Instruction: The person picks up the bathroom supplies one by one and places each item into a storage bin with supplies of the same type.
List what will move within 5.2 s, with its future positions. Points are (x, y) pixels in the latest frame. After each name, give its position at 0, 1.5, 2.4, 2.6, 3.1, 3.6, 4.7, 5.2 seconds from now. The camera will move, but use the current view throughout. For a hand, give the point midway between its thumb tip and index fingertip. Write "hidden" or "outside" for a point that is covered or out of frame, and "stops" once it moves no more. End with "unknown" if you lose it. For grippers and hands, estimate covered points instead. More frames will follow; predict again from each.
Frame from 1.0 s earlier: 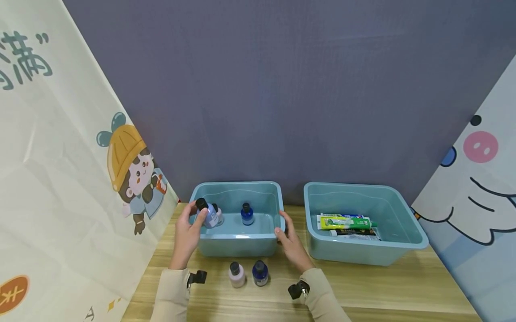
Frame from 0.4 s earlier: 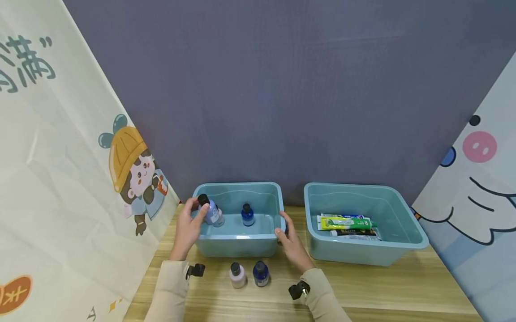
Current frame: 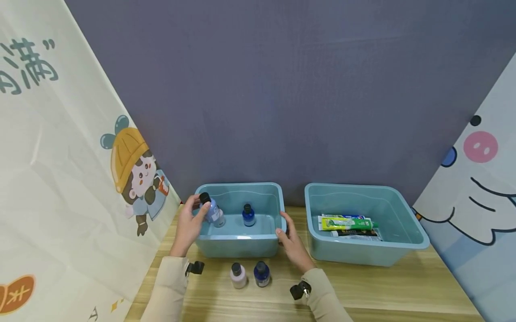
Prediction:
light blue bottle with black cap: (212, 209) (216, 200) (220, 200) (221, 201) (222, 201) (221, 200) (226, 203) (229, 205)
left hand: (208, 201) (215, 191) (219, 191) (220, 191) (221, 193) (221, 191) (226, 196) (228, 198)

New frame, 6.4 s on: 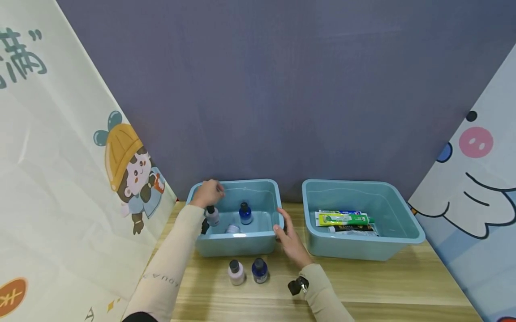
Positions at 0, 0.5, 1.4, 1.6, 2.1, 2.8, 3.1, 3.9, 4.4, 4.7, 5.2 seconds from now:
pale pink bottle with black cap: (236, 273) (236, 273) (236, 273) (236, 273) (236, 273) (236, 273) (237, 272) (237, 272) (236, 272) (234, 269) (231, 263)
left hand: (225, 194) (222, 192) (226, 219) (226, 226) (227, 244) (239, 262) (241, 265) (241, 267) (240, 266) (238, 263) (234, 257)

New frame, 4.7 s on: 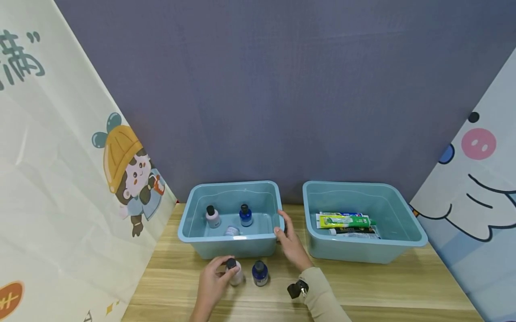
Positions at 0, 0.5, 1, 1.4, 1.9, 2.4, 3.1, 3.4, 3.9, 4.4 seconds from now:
pale pink bottle with black cap: (235, 272) (231, 266) (229, 259) (226, 254) (220, 248) (214, 241) (209, 228) (209, 222) (210, 213) (210, 211)
left hand: (238, 266) (235, 259) (232, 251) (229, 246) (221, 238) (215, 231) (209, 218) (209, 211) (211, 203) (213, 200)

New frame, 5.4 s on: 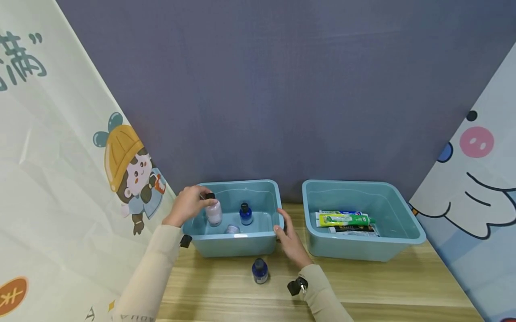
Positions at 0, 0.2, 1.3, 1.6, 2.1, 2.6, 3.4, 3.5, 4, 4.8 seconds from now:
pale pink bottle with black cap: (213, 210) (213, 211) (212, 214) (212, 215) (212, 217) (231, 227) stops
left hand: (216, 201) (216, 201) (213, 208) (213, 209) (212, 211) (201, 206) (212, 210) (212, 209) (216, 210) (219, 227)

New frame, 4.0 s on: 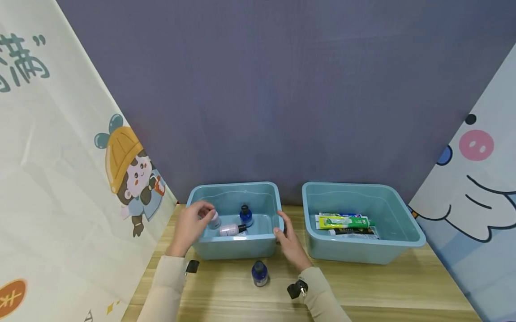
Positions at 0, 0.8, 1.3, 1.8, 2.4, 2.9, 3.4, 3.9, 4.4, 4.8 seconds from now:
dark blue bottle with black cap: (260, 273) (260, 273) (260, 273) (260, 273) (260, 273) (260, 273) (260, 273) (259, 272) (254, 268) (250, 263)
left hand: (215, 212) (218, 229) (221, 241) (239, 254) (261, 263) (265, 267) (265, 269) (264, 268) (258, 263) (253, 258)

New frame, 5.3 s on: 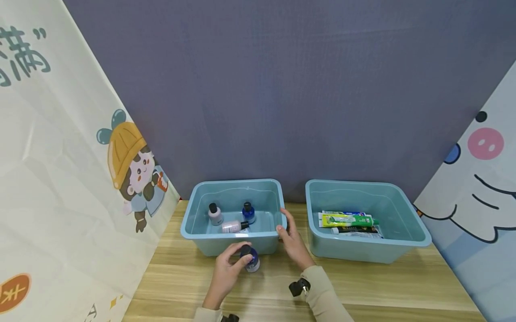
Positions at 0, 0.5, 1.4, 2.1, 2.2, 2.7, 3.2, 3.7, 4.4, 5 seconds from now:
dark blue bottle with black cap: (250, 259) (246, 255) (239, 250) (236, 241) (235, 239) (231, 232) (229, 223) (228, 218) (231, 209) (232, 205)
left hand: (252, 252) (248, 248) (240, 242) (237, 232) (236, 231) (232, 223) (229, 213) (230, 206) (235, 198) (237, 192)

